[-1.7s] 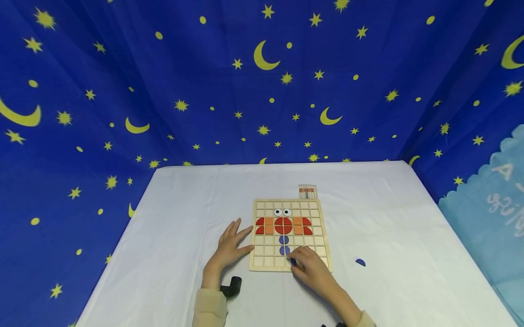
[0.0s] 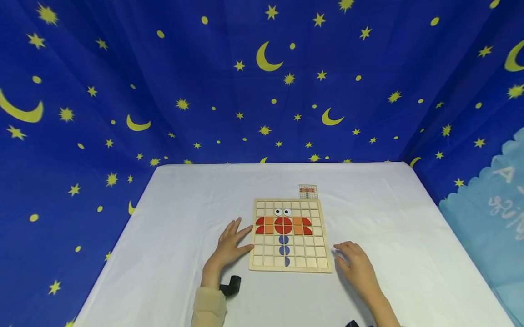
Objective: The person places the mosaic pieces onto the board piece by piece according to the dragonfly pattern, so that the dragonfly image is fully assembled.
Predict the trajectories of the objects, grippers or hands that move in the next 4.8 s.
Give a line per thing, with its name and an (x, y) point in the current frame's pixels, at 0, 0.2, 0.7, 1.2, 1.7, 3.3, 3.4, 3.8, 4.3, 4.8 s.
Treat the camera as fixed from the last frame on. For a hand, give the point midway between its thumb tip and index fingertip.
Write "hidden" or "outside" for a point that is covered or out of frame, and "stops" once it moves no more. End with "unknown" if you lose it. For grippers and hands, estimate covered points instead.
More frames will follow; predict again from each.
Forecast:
blue semicircle mosaic piece: (361, 263) (361, 263) (360, 262) (360, 261) (347, 266) (338, 264) (338, 264) (337, 266) (338, 264) (306, 253)
right hand: (333, 253) (345, 255) (350, 258) (356, 261) (346, 266) (336, 266) (335, 266) (333, 267) (332, 266) (302, 255)

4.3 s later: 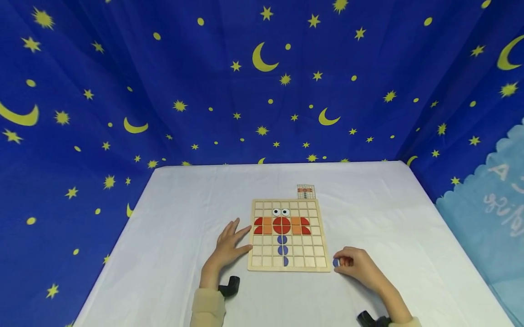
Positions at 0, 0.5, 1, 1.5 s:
blue semicircle mosaic piece: (336, 263) (304, 253) (281, 256) (280, 258)
right hand: (330, 265) (300, 255) (276, 258) (276, 260)

